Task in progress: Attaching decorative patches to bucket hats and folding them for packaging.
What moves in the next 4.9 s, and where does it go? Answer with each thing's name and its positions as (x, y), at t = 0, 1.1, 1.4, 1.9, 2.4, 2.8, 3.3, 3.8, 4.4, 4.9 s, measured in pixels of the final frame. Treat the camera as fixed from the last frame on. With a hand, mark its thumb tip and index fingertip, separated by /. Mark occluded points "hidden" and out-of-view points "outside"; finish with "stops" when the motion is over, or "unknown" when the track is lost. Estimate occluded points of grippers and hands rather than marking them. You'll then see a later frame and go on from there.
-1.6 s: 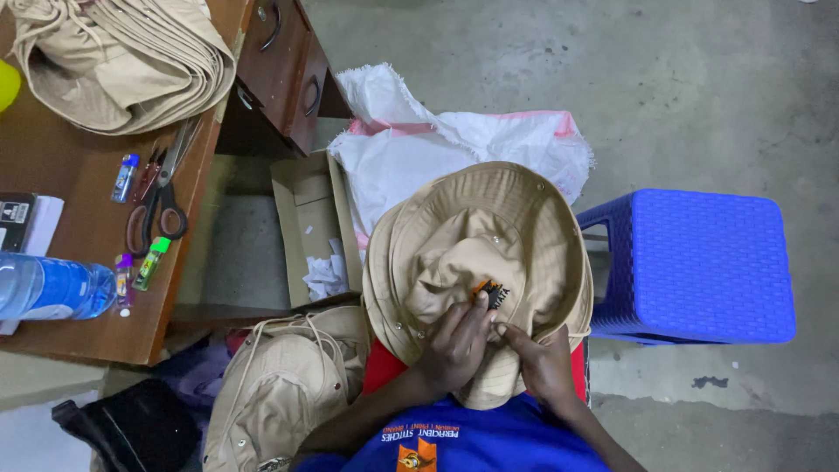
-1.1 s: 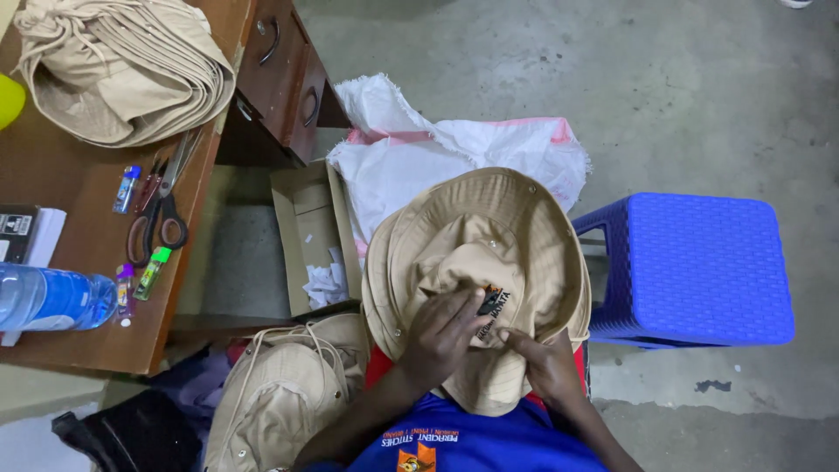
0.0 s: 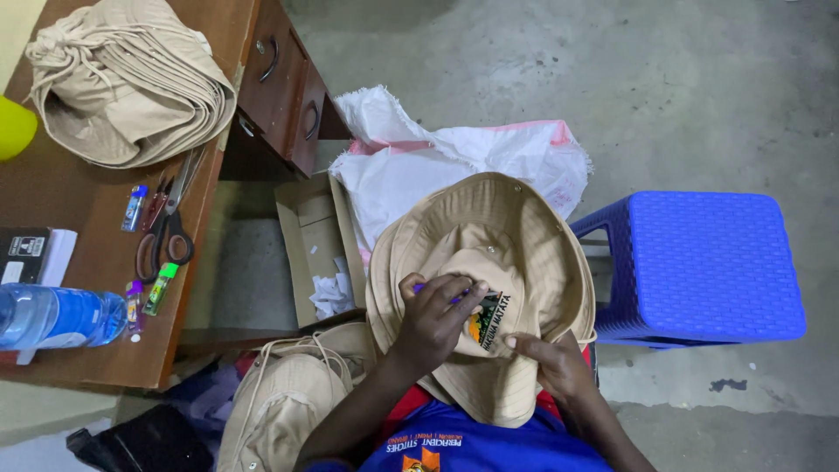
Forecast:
left hand: (468, 302)/(484, 285) (467, 297)/(483, 288) (454, 293)/(477, 287) (464, 295)/(482, 283) (473, 304)/(488, 288) (473, 303)/(491, 288) (469, 297)/(481, 285) (482, 286)/(490, 274) (479, 327)/(486, 307) (475, 323)/(490, 307)
right hand: (505, 344)/(502, 306) (500, 346)/(495, 313) (500, 346)/(497, 311) (501, 344)/(499, 303) (501, 338)/(503, 293) (503, 337)/(509, 290) (501, 339)/(502, 294) (511, 320)/(513, 280) (523, 319)/(513, 269) (525, 316)/(518, 274)

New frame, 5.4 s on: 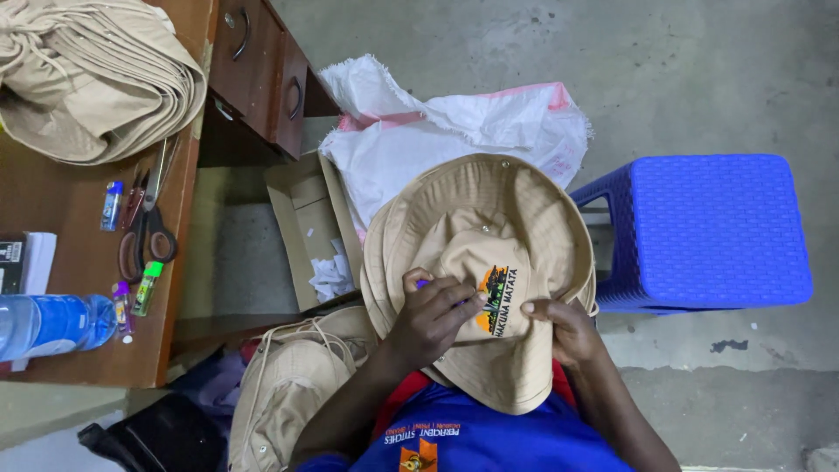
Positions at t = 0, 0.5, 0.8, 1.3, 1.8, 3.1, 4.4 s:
purple thread snips: (440, 291) (435, 292) (436, 289) (460, 329) (460, 333) (455, 327) (452, 320)
left hand: (476, 311)/(484, 303) (465, 307)/(479, 296) (470, 306)/(481, 295) (478, 328)/(462, 304) (475, 330)/(466, 304) (468, 318)/(463, 293) (471, 316)/(454, 290)
right hand: (520, 307)/(506, 263) (519, 311)/(508, 267) (524, 308)/(514, 264) (531, 306)/(513, 275) (531, 314)/(511, 304) (515, 312)/(501, 303) (512, 321)/(512, 311)

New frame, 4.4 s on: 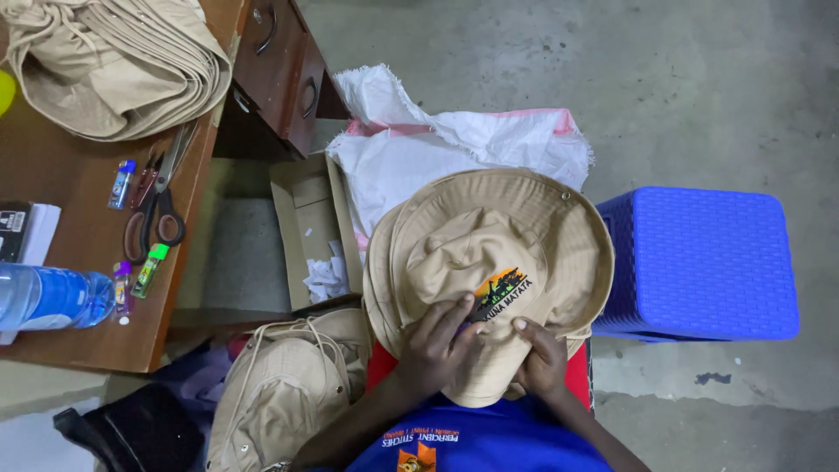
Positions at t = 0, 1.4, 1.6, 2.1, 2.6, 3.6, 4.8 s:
purple thread snips: (464, 326) (473, 336) (477, 334) (483, 329) (472, 324) (477, 324) hidden
left hand: (482, 324)/(469, 296) (485, 337)/(479, 313) (487, 336)/(481, 313) (498, 333)/(485, 311) (482, 329)/(473, 310) (483, 332)/(476, 311) (492, 409)/(524, 405)
right hand: (517, 334)/(518, 324) (544, 308)/(527, 286) (544, 308)/(522, 282) (522, 318)/(503, 312) (537, 313)/(521, 296) (532, 314)/(522, 307) (515, 333)/(506, 328)

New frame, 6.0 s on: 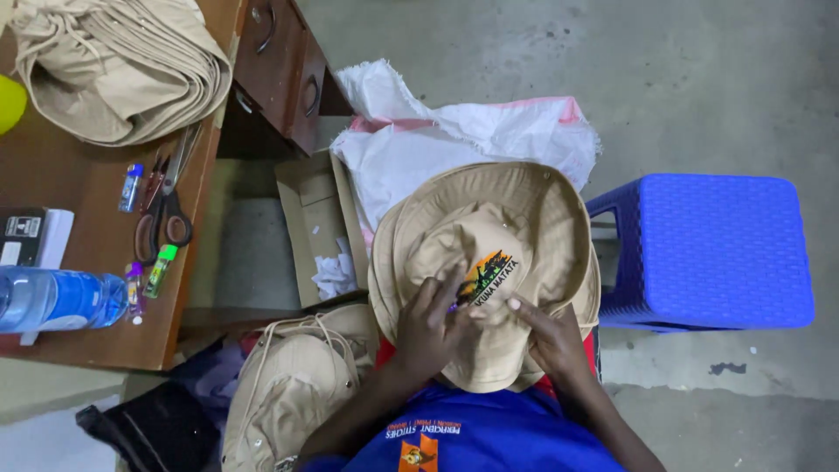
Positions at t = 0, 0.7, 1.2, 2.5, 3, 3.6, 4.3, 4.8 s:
beige bucket hat with embroidered logo: (489, 267) (495, 266) (495, 268) (501, 270) (499, 264) (502, 266) (506, 255) (489, 257)
purple thread snips: (454, 307) (464, 299) (464, 297) (448, 294) (145, 315) (142, 338) stops
green lighter: (160, 269) (160, 269) (160, 269) (160, 269) (160, 269) (156, 257) (439, 300) (437, 306)
left hand: (469, 305)/(461, 263) (484, 315)/(489, 293) (478, 309)/(489, 293) (460, 298)/(454, 269) (153, 318)/(140, 309) (161, 276)/(148, 268) (444, 306)/(451, 288) (433, 293)/(445, 314)
right hand: (508, 301)/(512, 265) (497, 300)/(511, 264) (498, 305)/(507, 267) (524, 332)/(514, 305) (525, 330)/(521, 300) (519, 342)/(514, 310) (514, 333)/(498, 324) (474, 331)/(470, 314)

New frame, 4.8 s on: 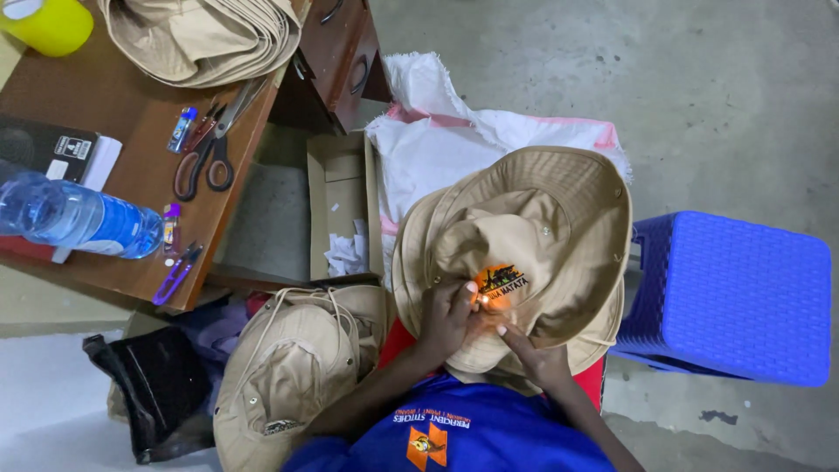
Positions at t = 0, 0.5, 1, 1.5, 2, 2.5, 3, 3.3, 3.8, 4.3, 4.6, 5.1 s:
beige bucket hat with embroidered logo: (527, 260) (527, 259) (528, 259) (523, 259) (514, 258) (512, 257) (520, 258) (526, 259) (547, 248) (575, 241) (646, 171) (460, 258)
green lighter: (472, 296) (476, 296) (473, 295) (472, 294) hidden hidden hidden hidden (334, 222) (255, 219) (207, 217) (207, 217)
left hand: (472, 283)/(477, 306) (476, 284)/(477, 303) (471, 282)/(476, 303) (470, 279)/(468, 301) (477, 284)/(479, 293) (485, 287)/(474, 308) (481, 278)/(478, 290) (477, 277)/(473, 290) (338, 233)/(342, 217) (236, 206)/(211, 194) (363, 220)/(369, 210) (480, 290)/(483, 290)
right hand: (500, 329)/(497, 312) (500, 328)/(500, 314) (500, 332)/(500, 321) (495, 333)/(493, 320) (489, 331)/(489, 311) (488, 332)/(491, 302) (501, 333)/(498, 317) (508, 332)/(505, 314) (555, 315)/(550, 291) (581, 274)/(610, 240) (605, 291)/(605, 279) (484, 325)/(480, 309)

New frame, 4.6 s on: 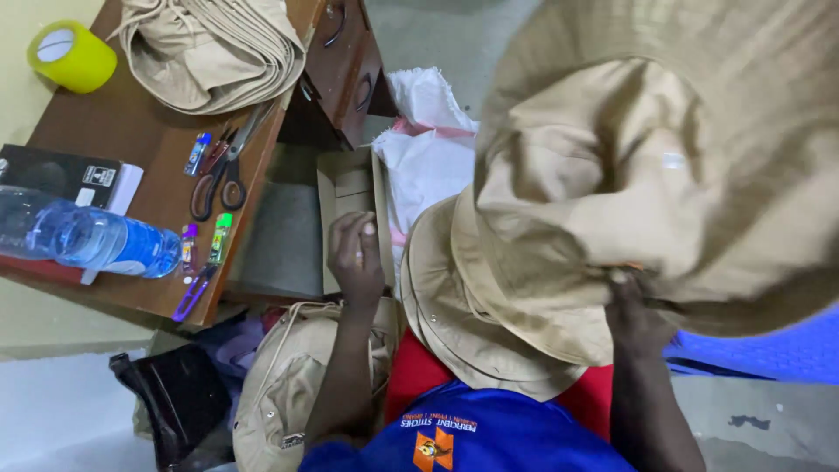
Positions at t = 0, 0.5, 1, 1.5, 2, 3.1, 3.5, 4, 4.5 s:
beige bucket hat with embroidered logo: (649, 170) (467, 264) (468, 265) (469, 258) (469, 259) (540, 272) stops
left hand: (371, 231)/(376, 220) (487, 294)/(490, 294) (383, 230)/(389, 234) (486, 290)/(500, 280) (484, 280)/(487, 274) (549, 308)/(548, 305) (546, 291)/(544, 290) (527, 293)/(524, 291) (541, 298)/(540, 296)
right hand: (615, 292)/(614, 279) (495, 330)/(491, 314) (519, 331)/(494, 309) (524, 325)/(496, 294) (525, 323)/(531, 257) (546, 385)/(515, 379) (575, 260)/(544, 262) (546, 292)/(543, 279) (551, 278)/(544, 281)

